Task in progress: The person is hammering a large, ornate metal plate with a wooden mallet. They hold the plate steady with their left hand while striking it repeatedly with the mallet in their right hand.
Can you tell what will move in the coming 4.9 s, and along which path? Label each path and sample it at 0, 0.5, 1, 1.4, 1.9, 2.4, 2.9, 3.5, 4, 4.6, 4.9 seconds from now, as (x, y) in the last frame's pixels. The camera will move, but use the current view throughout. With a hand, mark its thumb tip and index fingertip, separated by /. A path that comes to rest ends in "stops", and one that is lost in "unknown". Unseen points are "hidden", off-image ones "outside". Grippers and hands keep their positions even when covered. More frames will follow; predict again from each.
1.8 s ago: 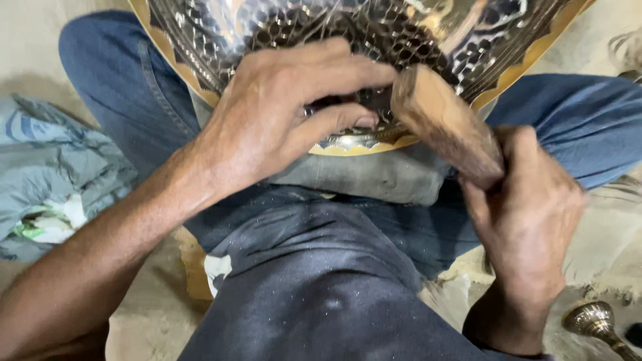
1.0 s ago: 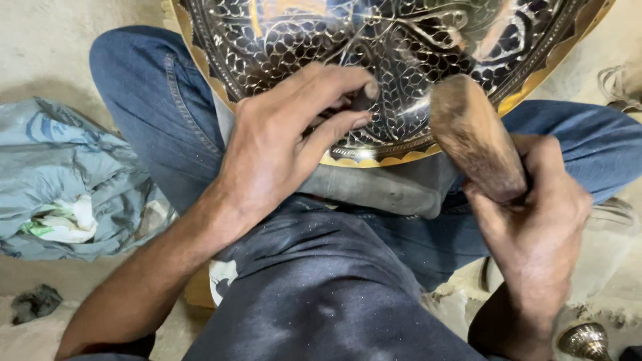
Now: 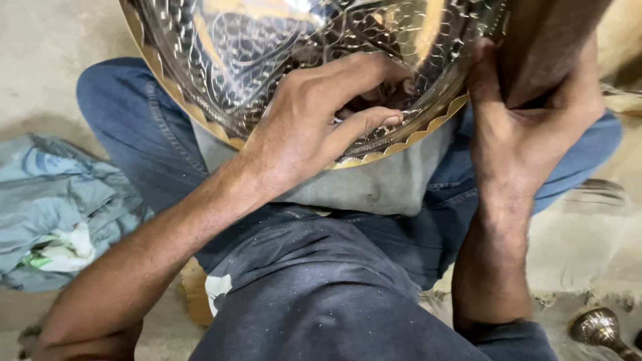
wooden block mallet: (550, 40) (507, 82) (494, 110) (508, 121) (596, 146) (583, 145) (480, 140) (489, 130) (474, 135) (492, 139) (501, 140)
large ornate metal plate: (321, 45) (322, 49) (322, 57) (322, 60) (323, 63) (322, 67) stops
small dark metal chisel: (399, 94) (418, 107) (423, 110) (421, 114) (423, 110) (420, 113) (412, 119) (413, 121) (409, 121) (414, 124) (415, 123)
left hand: (391, 123)/(395, 75) (407, 134)/(423, 91) (407, 134)/(424, 94) (411, 137)/(426, 99) (413, 132)/(423, 91) (409, 135)/(428, 90) (401, 135)/(424, 100) (404, 143)/(418, 109) (396, 141)/(414, 104) (398, 143)/(409, 107) (403, 144)/(418, 105)
right hand: (483, 77)/(535, 32) (480, 130)/(522, 93) (503, 132)/(526, 118) (523, 152)/(545, 137) (536, 140)/(564, 134) (508, 158)/(535, 139) (515, 163)/(549, 151) (500, 156)/(523, 144) (484, 148)/(508, 128) (512, 159)/(533, 152) (504, 168)/(536, 152)

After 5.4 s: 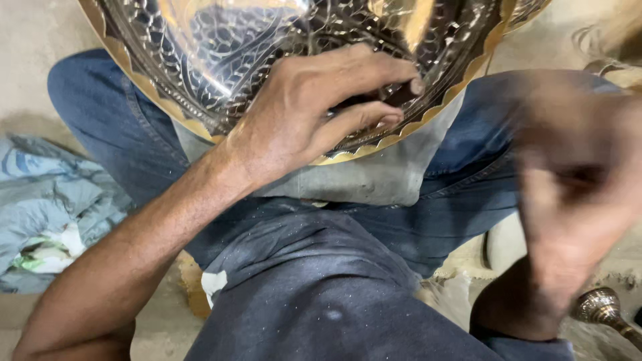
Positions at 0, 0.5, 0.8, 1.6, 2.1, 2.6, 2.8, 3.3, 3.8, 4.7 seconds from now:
wooden block mallet: (567, 130) (589, 135) (582, 132) (465, 114) (490, 129) (526, 108) (470, 110) (522, 90) (498, 112) (565, 97)
large ornate metal plate: (299, 38) (299, 42) (298, 46) (299, 48) (299, 51) (303, 49) (305, 46) (305, 52) stops
small dark metal chisel: (403, 94) (403, 97) (400, 100) (393, 110) (400, 110) (391, 109) stops
left hand: (388, 121)/(401, 75) (392, 123)/(401, 79) (389, 125)/(406, 76) (391, 130)/(406, 83) (383, 129)/(400, 93) (386, 135)/(397, 93) (380, 134)/(389, 88) (384, 135)/(394, 91) (382, 133)/(389, 88) (379, 135)/(388, 92)
right hand: (535, 132)/(542, 131) (545, 123)/(564, 117) (513, 132)/(524, 122) (513, 143)/(527, 136) (488, 137)/(512, 130) (487, 148)/(521, 127) (477, 142)/(496, 117) (493, 139)/(522, 126) (486, 139)/(518, 123) (515, 139)/(545, 125)

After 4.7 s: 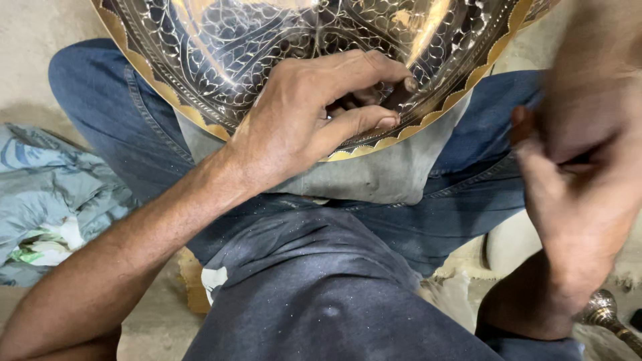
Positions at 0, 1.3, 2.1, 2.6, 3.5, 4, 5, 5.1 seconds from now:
wooden block mallet: (587, 85) (467, 113) (575, 104) (558, 100) (490, 130) (506, 137) (553, 139) (451, 133)
large ornate metal plate: (312, 35) (312, 42) (314, 43) (312, 50) (312, 54) (312, 53) (313, 66) (313, 61)
small dark metal chisel: (399, 94) (393, 105) (397, 103) (396, 108) (395, 114) (395, 115) (392, 123) (383, 125)
left hand: (386, 124)/(397, 78) (387, 128)/(400, 81) (386, 131)/(398, 88) (383, 134)/(392, 91) (384, 139)/(396, 93) (384, 141)/(396, 96) (383, 147)/(394, 107) (381, 144)/(393, 107)
right hand: (530, 131)/(564, 116) (505, 166)/(532, 138) (494, 155)/(537, 124) (496, 162)/(523, 145) (499, 151)/(520, 149) (490, 144)/(521, 139) (476, 156)/(493, 153) (486, 153)/(502, 145)

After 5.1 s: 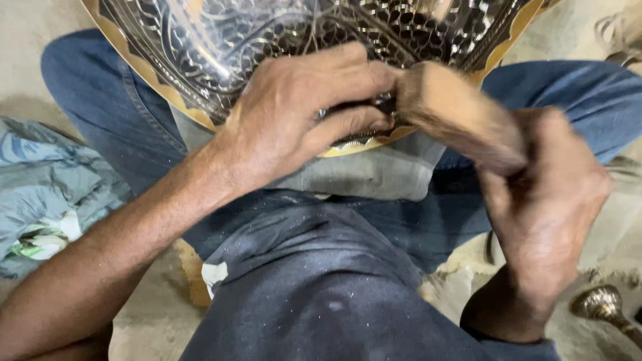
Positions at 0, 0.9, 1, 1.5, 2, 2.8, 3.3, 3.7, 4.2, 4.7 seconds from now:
wooden block mallet: (461, 115) (579, 107) (452, 120) outside (566, 7) (469, 91) (531, 69) (522, 71) (514, 81) (482, 82)
large ornate metal plate: (311, 32) (314, 39) (316, 35) (321, 5) outside (315, 2) (312, 4) (311, 8) (310, 14) (311, 8)
small dark metal chisel: (387, 103) (399, 112) (382, 114) (345, 52) (382, 80) (374, 80) (378, 71) stops
left hand: (385, 125)/(399, 83) (379, 134)/(399, 93) (380, 135)/(399, 97) (361, 79)/(356, 35) (382, 113)/(384, 63) (374, 106)/(375, 56) stops
right hand: (500, 136)/(517, 127) (496, 147)/(512, 139) (489, 148)/(512, 139) (530, 47)/(563, 21) (476, 83)/(524, 42) (507, 149)/(531, 91) (493, 111)/(553, 64) (491, 114)/(535, 71) (501, 131)/(537, 108) (491, 129)/(526, 93)

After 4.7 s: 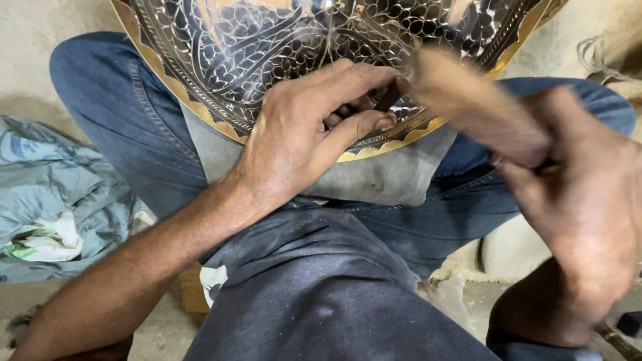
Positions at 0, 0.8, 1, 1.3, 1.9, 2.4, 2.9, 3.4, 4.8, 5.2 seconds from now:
wooden block mallet: (481, 105) (465, 111) (464, 112) (518, 117) (465, 117) (483, 100) (460, 112) (479, 115) (491, 118) (463, 124)
small dark metal chisel: (392, 95) (388, 102) (390, 101) (394, 100) (390, 105) (385, 97) (379, 100) (384, 97) (384, 102) (384, 103)
left hand: (386, 127)/(389, 76) (383, 124)/(387, 83) (386, 128)/(393, 80) (386, 127)/(388, 84) (386, 131)/(394, 82) (377, 125)/(383, 77) (377, 123)/(381, 81) (378, 125)/(383, 78) (373, 130)/(380, 84) (375, 129)/(383, 86)
right hand: (489, 148)/(522, 117) (490, 159)/(522, 134) (487, 157)/(521, 136) (491, 146)/(528, 127) (495, 163)/(523, 149) (474, 144)/(500, 108) (488, 149)/(521, 124) (486, 144)/(523, 122) (482, 153)/(523, 133) (489, 168)/(519, 144)

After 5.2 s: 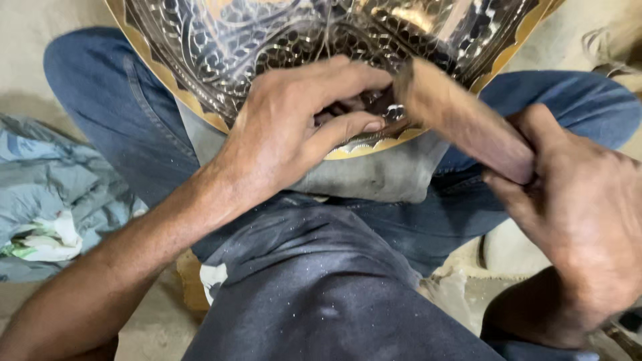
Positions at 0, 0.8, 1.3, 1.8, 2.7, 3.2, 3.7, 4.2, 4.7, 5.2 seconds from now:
wooden block mallet: (465, 119) (482, 106) (588, 17) (494, 62) (395, 50) (384, 43) (417, 14) (395, 39) (402, 54) (405, 56)
large ornate metal plate: (329, 33) (335, 13) (332, 3) outside outside (334, 7) (331, 13) stops
small dark metal chisel: (384, 98) (371, 78) (308, 85) (303, 75) (288, 94) (284, 102) (297, 82) (287, 95) (288, 99) (288, 102)
left hand: (375, 125)/(383, 80) (370, 100)/(375, 54) (332, 96)/(317, 66) (316, 91)/(302, 62) (305, 98)/(281, 77) (307, 101)/(281, 76) (304, 103)/(282, 76) (305, 102)/(281, 66) (306, 103)/(288, 74) (307, 103)/(289, 79)
right hand: (492, 164)/(522, 140) (489, 160)/(526, 127) (495, 95)/(577, 33) (465, 119)/(514, 104) (477, 47)/outside (442, 58)/outside (482, 57)/(494, 0) (479, 61)/(479, 15) (438, 75)/(462, 1) (450, 79)/(463, 13)

